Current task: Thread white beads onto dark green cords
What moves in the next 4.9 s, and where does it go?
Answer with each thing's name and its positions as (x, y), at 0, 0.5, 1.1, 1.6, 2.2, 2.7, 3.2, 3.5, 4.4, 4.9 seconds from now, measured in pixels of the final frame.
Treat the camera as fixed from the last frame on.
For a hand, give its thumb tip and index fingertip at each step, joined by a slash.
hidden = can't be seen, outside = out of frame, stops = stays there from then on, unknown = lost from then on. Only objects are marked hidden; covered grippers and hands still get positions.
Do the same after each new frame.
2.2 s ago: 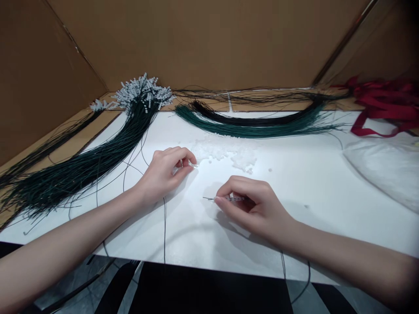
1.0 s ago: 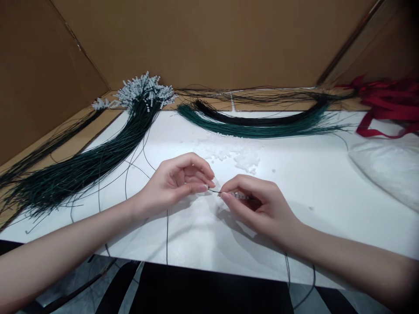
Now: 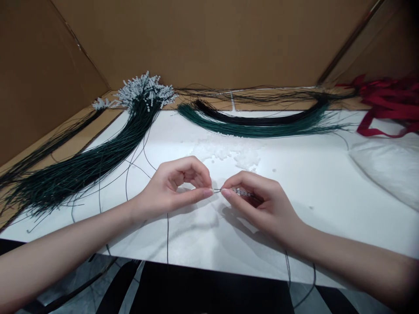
left hand: (211, 196)/(208, 186) (211, 191)/(212, 177) (211, 190)/(212, 176) (211, 190)/(212, 174) (212, 188)/(212, 172) (211, 188)/(213, 174) stops

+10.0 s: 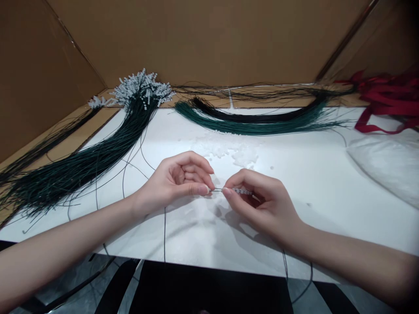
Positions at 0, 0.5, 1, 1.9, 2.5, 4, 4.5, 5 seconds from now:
small white bead: (210, 190) (212, 191) (212, 192) (212, 191) (214, 193) (214, 195) (214, 196) (221, 197)
left hand: (210, 192)/(211, 173) (211, 195)/(212, 172) (212, 195)/(213, 174) (213, 195)/(213, 175) (213, 196)/(217, 183) (210, 200)/(219, 187) (209, 200)/(218, 185) (210, 202)/(216, 189)
right hand: (226, 191)/(227, 199) (225, 193)/(225, 199) (225, 193)/(226, 201) (224, 194)/(225, 202) (225, 194)/(224, 201) (225, 200)/(219, 200) (224, 200)/(219, 200) (227, 202)/(223, 204)

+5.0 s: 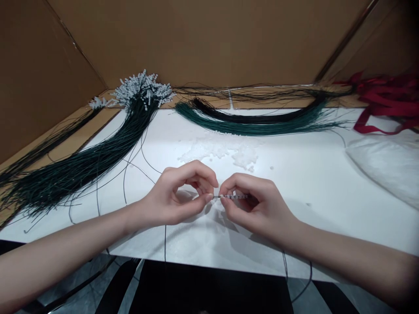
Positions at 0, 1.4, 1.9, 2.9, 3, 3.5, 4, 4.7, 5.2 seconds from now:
small white bead: hidden hidden hidden (182, 158) (182, 157) (198, 171) (208, 195) stops
left hand: (211, 202)/(216, 189) (210, 201)/(216, 188) (210, 201)/(215, 186) (180, 158)/(178, 158) (181, 159)/(179, 159) (195, 171)/(195, 168) (209, 199)/(210, 184) stops

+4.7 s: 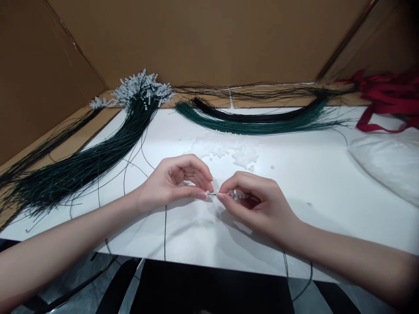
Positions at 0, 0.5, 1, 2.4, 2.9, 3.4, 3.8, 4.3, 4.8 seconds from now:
small white bead: (208, 194) (208, 194) (208, 194) (212, 198) stops
left hand: (210, 198)/(210, 181) (211, 199)/(210, 183) (210, 199)/(211, 183) (210, 204)/(213, 188) (212, 204)/(217, 193) (211, 202)/(220, 192) stops

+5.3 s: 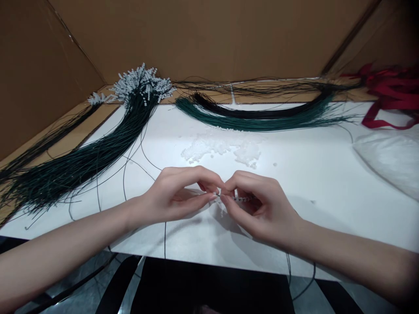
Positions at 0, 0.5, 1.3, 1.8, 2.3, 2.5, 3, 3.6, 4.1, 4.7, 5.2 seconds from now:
right hand: (227, 200)/(224, 205) (227, 200)/(224, 205) (227, 200)/(225, 206) (228, 201)/(226, 206) (228, 200)/(226, 207) (228, 200)/(226, 207) (226, 199)/(223, 204) (226, 201)/(223, 206) (227, 203)/(226, 207) (224, 200)/(221, 199) (226, 200)/(223, 195)

